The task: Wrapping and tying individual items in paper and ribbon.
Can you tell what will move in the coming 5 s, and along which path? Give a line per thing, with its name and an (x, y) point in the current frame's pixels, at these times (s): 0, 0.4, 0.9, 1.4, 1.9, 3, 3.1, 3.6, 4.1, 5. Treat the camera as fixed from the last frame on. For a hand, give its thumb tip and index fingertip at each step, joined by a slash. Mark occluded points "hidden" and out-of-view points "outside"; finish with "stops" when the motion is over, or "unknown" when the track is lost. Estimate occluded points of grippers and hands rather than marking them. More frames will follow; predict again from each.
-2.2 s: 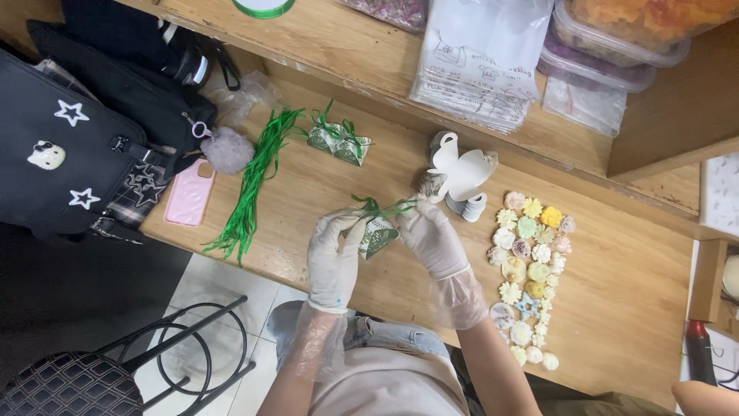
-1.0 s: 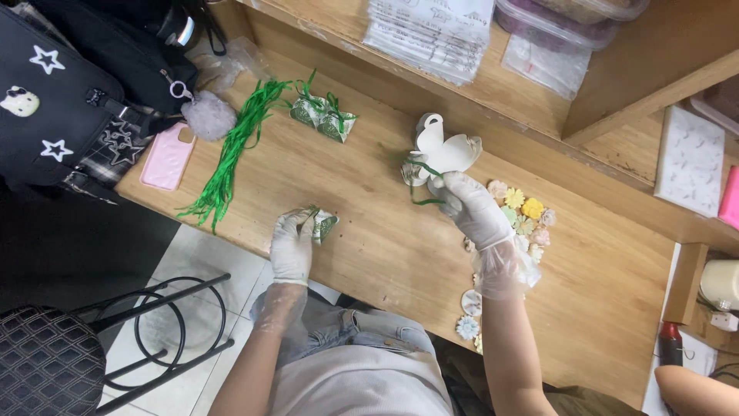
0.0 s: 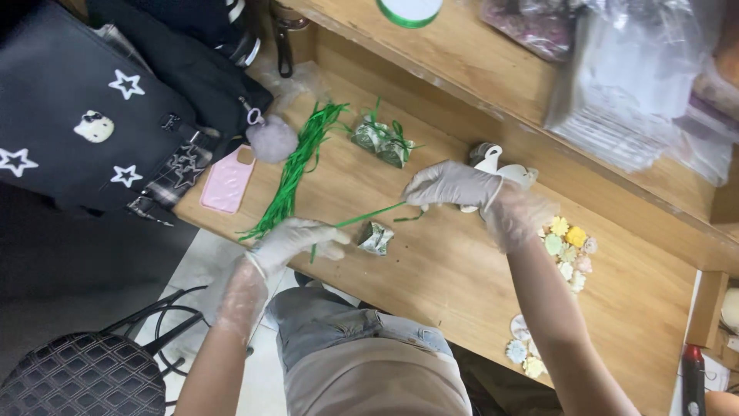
leaf-patterned paper gift box: (374, 238) (374, 238) (374, 238) (374, 238) (374, 238) (409, 249) (409, 250) (408, 249) (416, 249) (434, 257)
green ribbon strand: (367, 215) (293, 185) (298, 180) hidden hidden hidden hidden hidden hidden hidden
left hand: (331, 232)/(342, 239) (245, 235)/(255, 236) (267, 233)/(264, 238) (269, 265)/(240, 250) (314, 257)/(303, 260) (390, 254)/(388, 244) (390, 255)/(388, 244) (387, 254)/(386, 248) (395, 253)/(399, 246) (429, 264)/(435, 248)
right hand: (411, 203)/(407, 202) (347, 146)/(347, 141) (342, 114)/(343, 112) (356, 102)/(358, 88) (379, 220)/(373, 213) (413, 249)/(415, 250) (414, 250)/(418, 246) (410, 249)/(406, 240) (424, 251)/(424, 242) (430, 271)/(433, 269)

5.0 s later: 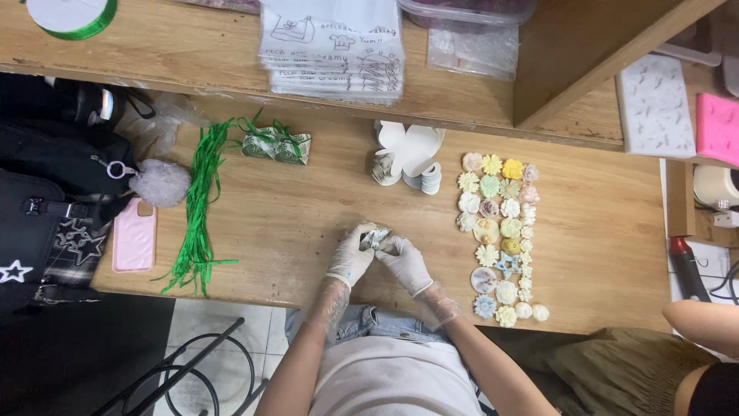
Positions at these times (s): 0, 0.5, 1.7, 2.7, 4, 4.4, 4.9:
leaf-patterned paper gift box: (374, 238) (380, 234) (368, 228) (379, 233) (415, 150) (404, 151) (412, 134)
small printed plastic bag: hidden hidden hidden (379, 224) (345, 252) (329, 245) (336, 217)
cream flower-shaped candle: hidden hidden hidden hidden (343, 251) (327, 245) (337, 236)
left hand: (375, 246)/(373, 228) (385, 260)/(376, 255) (376, 239)/(366, 224) (376, 251)/(375, 216) (356, 266)/(337, 235) (311, 239)/(316, 226) (337, 230)/(331, 200)
right hand: (377, 254)/(382, 250) (390, 260)/(383, 227) (376, 229)/(383, 233) (420, 238)/(411, 232) (436, 129)/(436, 123) (420, 125)/(424, 117) (387, 189)/(380, 167)

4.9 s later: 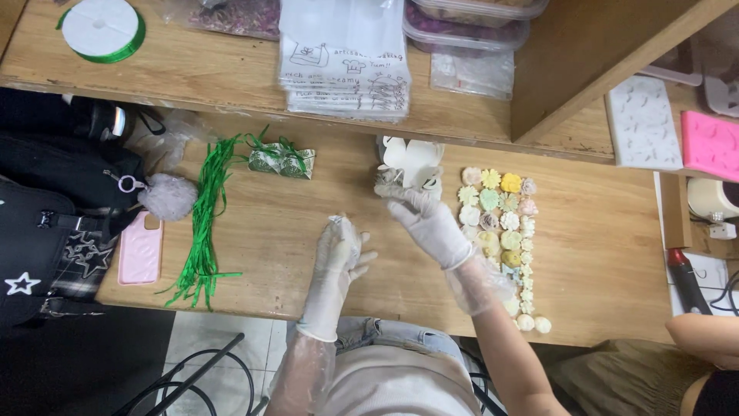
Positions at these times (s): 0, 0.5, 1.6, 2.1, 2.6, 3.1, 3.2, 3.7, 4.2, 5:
small printed plastic bag: (343, 235) (362, 245) (361, 255) (285, 240) (254, 240) (277, 211) (283, 211) (335, 218) (368, 248) (338, 265)
cream flower-shaped candle: (345, 253) (358, 242) hidden hidden (263, 239) (262, 209) (268, 208) (312, 216) (367, 254) (473, 247)
left hand: (345, 247)/(338, 219) (363, 258)/(336, 222) (328, 231)/(356, 224) (295, 245)/(291, 217) (239, 241)/(259, 235) (238, 217)/(244, 185) (245, 214)/(250, 180) (307, 224)/(303, 179) (348, 248)/(353, 199) (315, 259)/(313, 230)
right hand: (392, 207)/(385, 187) (383, 242)/(376, 221) (391, 252)/(393, 235) (303, 253)/(310, 228) (270, 227)/(265, 218) (319, 237)/(321, 225) (361, 231)/(367, 220) (366, 258)/(365, 244) (392, 275)/(376, 227) (474, 244)/(483, 241)

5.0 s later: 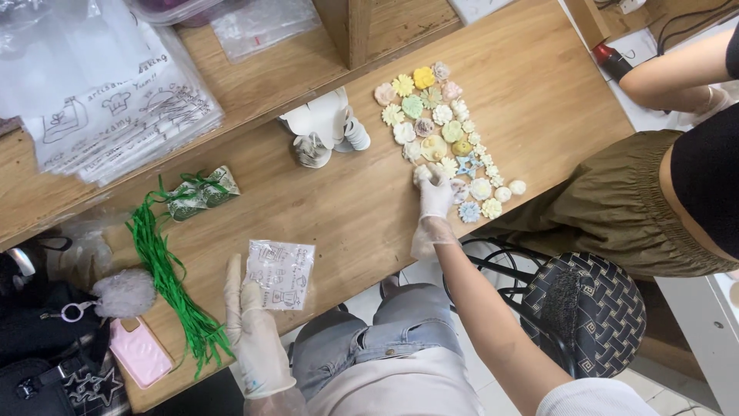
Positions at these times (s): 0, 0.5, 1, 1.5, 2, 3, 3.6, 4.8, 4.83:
small printed plastic bag: (279, 275) (295, 267) (297, 265) (284, 276) (221, 267) (197, 243) (248, 30) (128, 103) (130, 104)
left hand: (249, 285)/(236, 256) (266, 275)/(255, 246) (265, 270)/(261, 244) (240, 270)/(250, 251) (196, 296)/(209, 276) (120, 301)/(160, 269) (118, 172)/outside (216, 168)/(149, 138) (213, 166)/(148, 136)
right hand: (421, 172)/(428, 163) (421, 181)/(427, 171) (422, 173)/(429, 164) (276, 237)/(273, 233) (206, 231)/(213, 239) (178, 248)/(170, 227) (167, 72)/(166, 50) (70, 197)/(53, 69) (73, 196)/(58, 69)

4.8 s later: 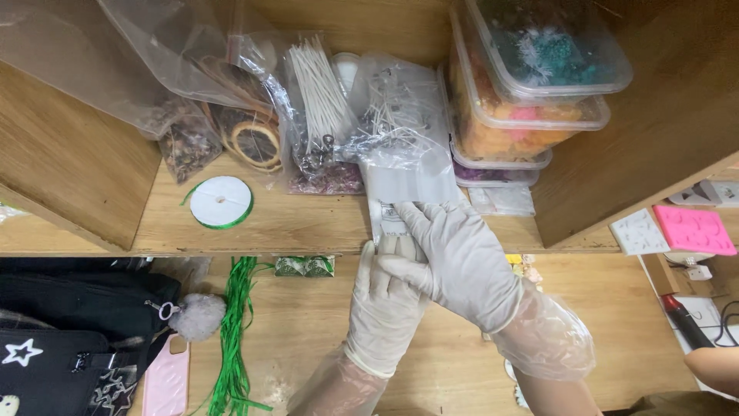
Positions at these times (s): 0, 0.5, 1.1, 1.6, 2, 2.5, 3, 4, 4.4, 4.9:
small printed plastic bag: (398, 220) (403, 221) (398, 211) (415, 211) stops
leaf-patterned paper gift box: (320, 267) (320, 267) (320, 267) (320, 267) (320, 267) (323, 259) (351, 293) (388, 341) (387, 353) (388, 358)
green ribbon strand: (319, 252) (319, 252) (319, 252) (319, 252) (319, 252) (328, 252) (354, 288) (375, 304) (374, 313) (371, 313)
left hand: (425, 273)/(414, 245) (384, 289)/(367, 262) (384, 266)/(395, 223) (274, 349)/(269, 335) outside/(176, 414) (286, 374)/(266, 352) (363, 311)/(328, 266) (395, 361)/(389, 304) (384, 345)/(386, 307) (380, 338)/(383, 326)
right hand: (385, 268)/(407, 201) (382, 281)/(398, 199) (393, 277)/(401, 200) (418, 313)/(415, 303) (344, 271)/(341, 254) (338, 259)/(340, 256) (370, 305)/(369, 299) (402, 331)/(402, 317) (393, 338)/(397, 318) (390, 339)/(396, 320)

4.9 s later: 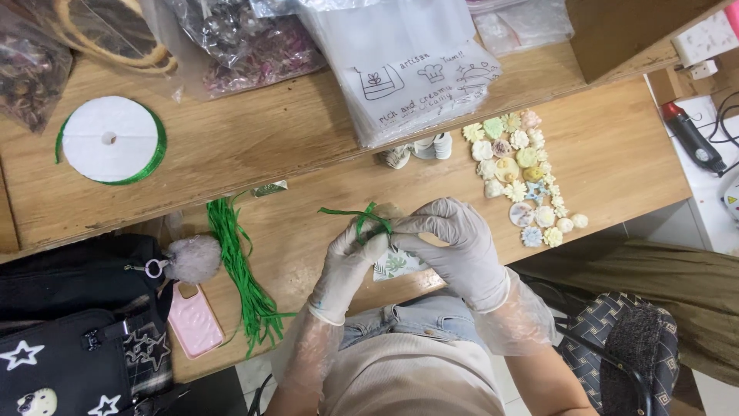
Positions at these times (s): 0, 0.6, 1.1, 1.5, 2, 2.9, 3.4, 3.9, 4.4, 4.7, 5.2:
leaf-patterned paper gift box: (394, 257) (385, 241) (340, 236) (321, 243) stops
green ribbon strand: (366, 218) (367, 215) (429, 189) (421, 205) (353, 226) (273, 328) (222, 390) (215, 286) (242, 260) (234, 261) hidden
left hand: (382, 241)/(382, 227) (402, 258)/(377, 209) (359, 244)/(333, 219) (351, 266)/(307, 230) (366, 254)/(376, 249) (247, 363)/(263, 382) outside (210, 358)/(230, 349) (242, 320)/(248, 326) (240, 333)/(239, 339) (233, 334)/(219, 338)
right hand: (397, 246)/(400, 225) (399, 230)/(406, 217) (464, 168)/(469, 166) (449, 168)/(442, 172) (373, 189)/(368, 189) (292, 238)/(282, 253) (284, 362)/(303, 359) (228, 236)/(226, 232) (227, 172)/(228, 171) (223, 169)/(222, 167) (204, 201)/(165, 182)

